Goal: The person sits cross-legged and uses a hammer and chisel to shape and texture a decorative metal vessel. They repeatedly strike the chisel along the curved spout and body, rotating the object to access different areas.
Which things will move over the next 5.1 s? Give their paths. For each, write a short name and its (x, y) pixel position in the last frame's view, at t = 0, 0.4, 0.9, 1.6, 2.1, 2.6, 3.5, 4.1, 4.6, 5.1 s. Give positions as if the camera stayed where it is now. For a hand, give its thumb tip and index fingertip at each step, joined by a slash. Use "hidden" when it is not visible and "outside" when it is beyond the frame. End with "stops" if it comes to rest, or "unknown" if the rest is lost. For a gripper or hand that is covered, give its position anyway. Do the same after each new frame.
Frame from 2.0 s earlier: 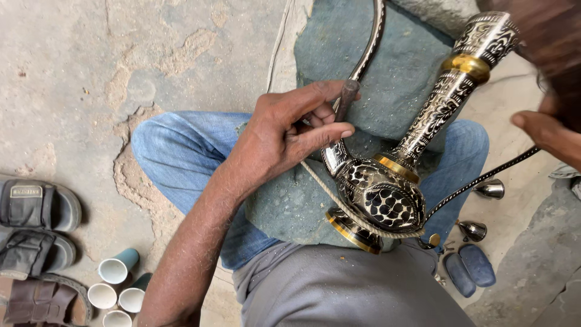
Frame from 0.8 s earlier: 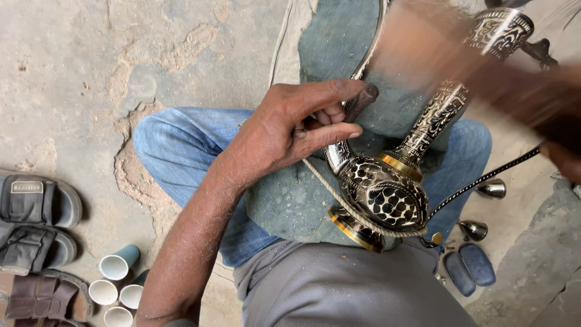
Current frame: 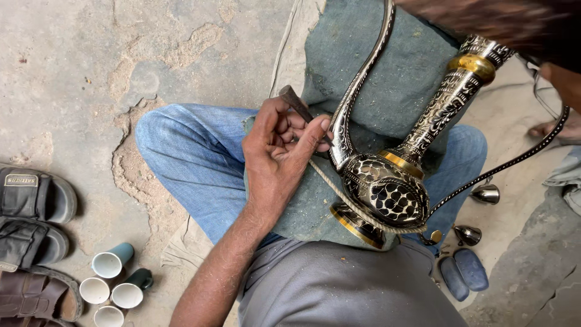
metal chisel: (302, 111) (308, 109) (309, 81) (318, 77) (322, 78) (329, 77) (335, 78) (337, 79) (329, 68) (330, 69)
wooden mallet stick: (499, 20) (523, 33) outside (514, 8) (499, 12) (519, 28) (530, 31) (473, 31) (549, 16) (472, 20)
left hand: (322, 123)/(308, 107) (328, 122)/(313, 102) (326, 98)/(315, 67) (338, 100)/(317, 63) (336, 103)/(323, 63) (339, 106)/(330, 62) (343, 107)/(337, 61) (343, 107)/(339, 59) (339, 100)/(338, 56) (337, 95)/(337, 54)
right hand: (508, 73)/(506, 60) (470, 45)/(465, 18) (507, 46)/(506, 9) (484, 48)/(482, 0) (491, 60)/(469, 1) (477, 68)/(473, 29) (472, 95)/(472, 67) (478, 101)/(484, 71) (479, 101)/(494, 67) (470, 94)/(457, 36)

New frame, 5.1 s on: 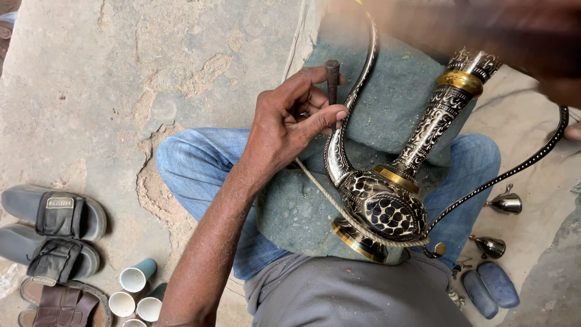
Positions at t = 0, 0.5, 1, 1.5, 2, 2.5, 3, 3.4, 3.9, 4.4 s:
metal chisel: (332, 89) (321, 81) (340, 75) (324, 94) (325, 98) (320, 96) (317, 110) (325, 110) (323, 109) (342, 103)
wooden mallet stick: (472, 32) (509, 7) (492, 12) (479, 17) (516, 8) outside outside (456, 38) outside (489, 14)
left hand: (340, 112)/(338, 74) (336, 100)/(330, 67) (348, 98)/(346, 53) (337, 115)/(329, 84) (343, 120)/(328, 90) (338, 115)/(323, 91) (336, 124)/(318, 117) (342, 125)/(325, 107) (343, 124)/(322, 110) (352, 130)/(344, 91)
right hand: (477, 103)/(459, 48) (464, 72)/(460, 34) (480, 55)/(482, 43) (494, 23)/(498, 25) (472, 21)/(474, 12) (519, 31)/(518, 17) (529, 36)/(525, 17) (511, 23)/(502, 1) (536, 15)/outside (557, 48)/(553, 25)

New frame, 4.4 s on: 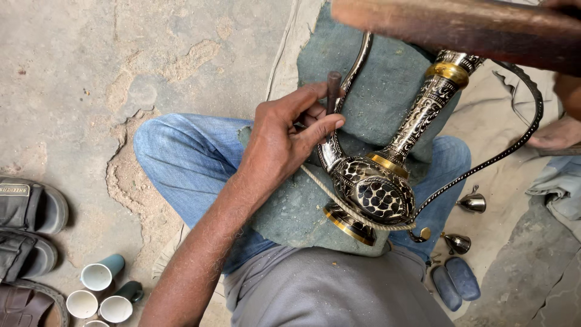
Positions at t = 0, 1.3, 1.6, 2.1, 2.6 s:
metal chisel: (331, 98) (339, 105) (337, 106) (314, 106) (319, 106)
wooden mallet stick: (463, 29) (542, 46) (504, 41) (466, 24) (448, 51)
left hand: (339, 125)/(333, 86) (344, 133)/(339, 96) (342, 134)/(337, 100) (331, 122)/(315, 106) (332, 125)/(318, 108)
right hand: (518, 64)/(515, 44) (531, 88)/(534, 64) (525, 87)/(525, 58) (523, 61)/(505, 24) (533, 65)/(503, 23)

